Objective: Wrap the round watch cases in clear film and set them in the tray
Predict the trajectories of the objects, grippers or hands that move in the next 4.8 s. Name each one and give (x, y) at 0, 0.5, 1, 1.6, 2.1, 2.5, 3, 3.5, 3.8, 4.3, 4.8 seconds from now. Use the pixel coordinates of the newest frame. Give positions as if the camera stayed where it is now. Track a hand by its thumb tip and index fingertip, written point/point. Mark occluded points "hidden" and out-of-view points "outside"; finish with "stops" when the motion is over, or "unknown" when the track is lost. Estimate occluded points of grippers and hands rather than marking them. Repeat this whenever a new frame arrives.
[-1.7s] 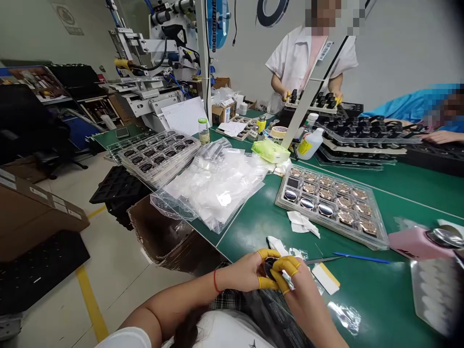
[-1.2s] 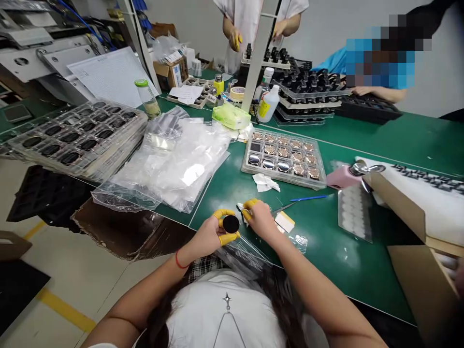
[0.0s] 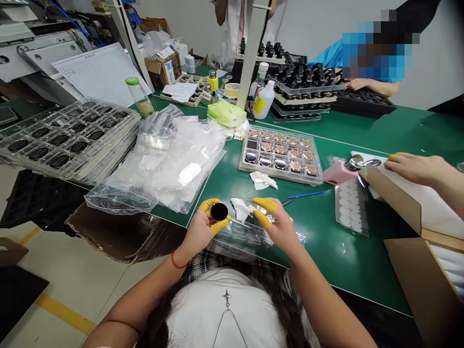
round watch case with black face: (219, 211) (219, 217) (226, 220) (237, 227) (236, 227) (238, 226) (235, 221) (232, 224) (235, 224) stops
white and yellow scraper card: (283, 218) (283, 218) (283, 218) (283, 218) (283, 218) (283, 218) (284, 219) (239, 219) (243, 215) (237, 239) (274, 226)
clear film piece: hidden (260, 221) (262, 217) (237, 226) (236, 226) (237, 226) (235, 222) (233, 225) (236, 224) stops
left hand: (229, 220)/(219, 203) (225, 227)/(218, 207) (231, 231)/(228, 212) (242, 239)/(242, 218) (241, 239)/(241, 217) (242, 239)/(242, 218) (241, 234)/(240, 217) (239, 235)/(242, 216) (241, 237)/(243, 219) stops
right hand: (252, 214)/(249, 202) (257, 223)/(252, 209) (263, 215)/(263, 219) (241, 219)/(242, 222) (244, 219)/(244, 223) (244, 219)/(243, 223) (285, 222)/(287, 220) (239, 222)/(235, 220) (247, 218)/(238, 216) (248, 240)/(236, 239) (279, 227)/(277, 222)

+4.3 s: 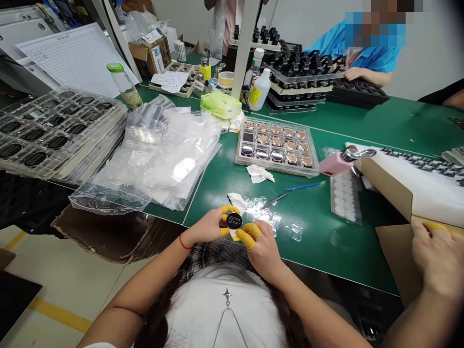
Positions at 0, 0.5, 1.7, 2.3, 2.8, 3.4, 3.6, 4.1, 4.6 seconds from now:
round watch case with black face: (234, 220) (235, 219) (236, 222) (241, 220) (255, 130) (249, 137) stops
round watch case with black face: (263, 140) (263, 140) (263, 140) (263, 140) (263, 140) (263, 140) (239, 185) (233, 223) (231, 224)
white and yellow scraper card: (236, 235) (272, 220) (241, 233) (276, 215) (288, 217) stops
left hand: (238, 234)/(239, 216) (240, 234)/(240, 215) (241, 236)/(241, 218) (246, 232)/(246, 210) (233, 215)/(234, 202) (231, 212)/(233, 200) (233, 216)/(234, 196) (246, 244)/(244, 204) (238, 238)/(236, 215)
right hand: (247, 235)/(235, 235) (278, 221)/(275, 216) (256, 235)/(240, 232) (272, 215)/(271, 204) (255, 129)/(255, 127) (262, 139)/(262, 140) (238, 182)/(236, 180) (236, 222)/(234, 224) (242, 200)/(241, 196)

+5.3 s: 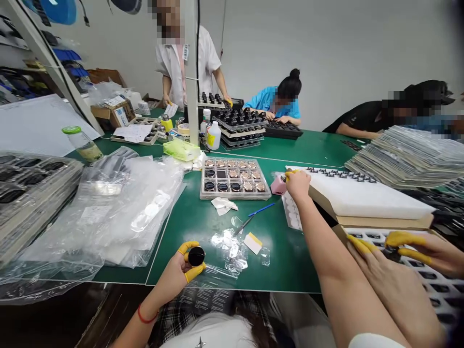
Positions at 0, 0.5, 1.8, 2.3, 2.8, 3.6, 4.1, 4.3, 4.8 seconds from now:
round watch case with black face: (196, 256) (196, 257) (197, 262) (195, 260) (187, 257) (194, 265) (195, 266) (195, 266) (199, 261)
white wiping cloth: (286, 178) (285, 178) (214, 256) (206, 262) (216, 225) stops
left hand: (203, 265)/(199, 247) (204, 266)/(199, 246) (208, 274)/(203, 251) (204, 272)/(200, 250) (195, 265)/(191, 245) (205, 274)/(204, 251) (205, 278)/(204, 253) (205, 278)/(204, 252) (207, 272)/(205, 250)
right hand: (291, 177)/(288, 177) (286, 178)/(285, 179) (220, 257)/(208, 259) (213, 265)/(197, 265) (217, 245)/(213, 243) (200, 253)/(203, 257) (202, 255)/(203, 259) (203, 254)/(204, 258) (224, 245)/(224, 236)

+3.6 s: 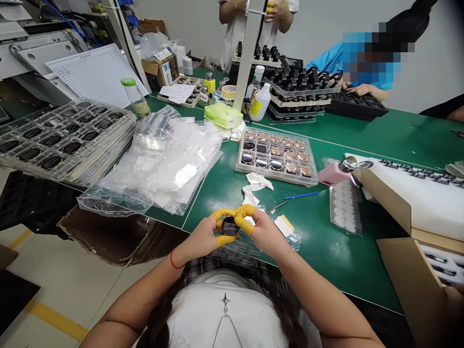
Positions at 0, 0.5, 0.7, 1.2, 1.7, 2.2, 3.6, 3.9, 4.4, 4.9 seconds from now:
round watch case with black face: (230, 226) (230, 228) (230, 227) (232, 224) (237, 222) (235, 222) (264, 153) (265, 148) stops
round watch case with black face: (276, 151) (276, 151) (276, 151) (276, 151) (276, 151) (276, 151) hidden hidden (281, 150) (254, 190)
left hand: (237, 237)/(237, 217) (236, 240)/(236, 219) (236, 240)/(236, 218) (238, 236)/(237, 217) (241, 234)/(241, 217) (241, 233)/(242, 215) (238, 224)/(238, 208) (237, 222)/(240, 211) (237, 221)/(241, 211) (237, 220)/(239, 206)
right hand: (235, 218)/(236, 222) (236, 220)/(236, 223) (237, 220)/(237, 223) (256, 217)/(257, 210) (266, 222)/(265, 221) (246, 213)/(242, 211) (264, 153)/(264, 150) (270, 142)/(269, 142) (276, 150)/(279, 149) (258, 196)/(254, 193)

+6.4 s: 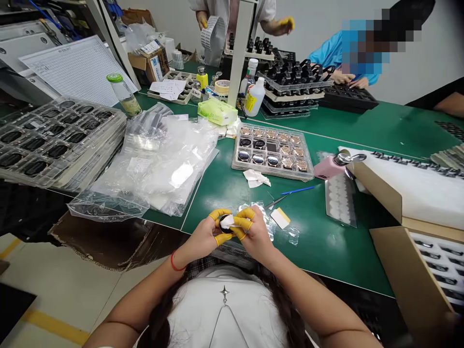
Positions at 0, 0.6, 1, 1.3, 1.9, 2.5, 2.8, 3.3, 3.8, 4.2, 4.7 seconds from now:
white wiping cloth: (228, 222) (241, 211) (231, 227) (217, 233) (238, 203) (229, 222) (232, 222) (220, 224) (230, 223) (243, 195) (243, 195)
left hand: (233, 234)/(232, 215) (231, 228)/(225, 210) (228, 236)/(223, 217) (226, 238)/(225, 217) (231, 229)/(224, 211) (229, 230)/(222, 212) (230, 231)/(223, 212) (227, 233)/(223, 213) (227, 230)/(220, 212) (221, 228)/(217, 211) (233, 237)/(231, 216)
right hand: (229, 224)/(224, 225) (247, 210)/(243, 204) (229, 216)/(226, 213) (225, 227)/(220, 228) (247, 209)/(243, 203) (236, 223)/(225, 221) (240, 226)/(225, 225) (231, 231)/(215, 229) (240, 228)/(222, 226) (239, 214)/(234, 208) (247, 210)/(246, 212)

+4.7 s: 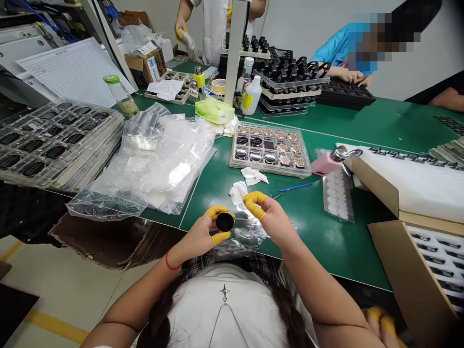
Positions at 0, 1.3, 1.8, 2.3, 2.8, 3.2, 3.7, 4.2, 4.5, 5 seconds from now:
round watch case with black face: (225, 222) (232, 224) (232, 224) (232, 224) (232, 224) (235, 222) (241, 224) stops
white and yellow scraper card: (278, 214) (278, 214) (278, 214) (278, 214) (278, 214) (268, 217) (255, 221) (248, 214) (241, 232) (275, 217)
clear film piece: (242, 206) (232, 223) (233, 223) (233, 223) (233, 223) (235, 222) (241, 224) stops
left hand: (230, 234)/(229, 213) (239, 236)/(237, 215) (240, 236)/(238, 216) (239, 236)/(237, 216) (239, 236)/(237, 216) (241, 235)/(240, 216) (246, 236)/(244, 218) stops
right hand: (243, 207)/(243, 209) (240, 219)/(240, 222) (242, 220)/(240, 221) (241, 219)/(240, 222) (240, 218)/(240, 221) (258, 215)/(257, 208) (262, 223)/(257, 219) (248, 217)/(241, 211) (254, 232)/(240, 232) (279, 220)/(277, 209)

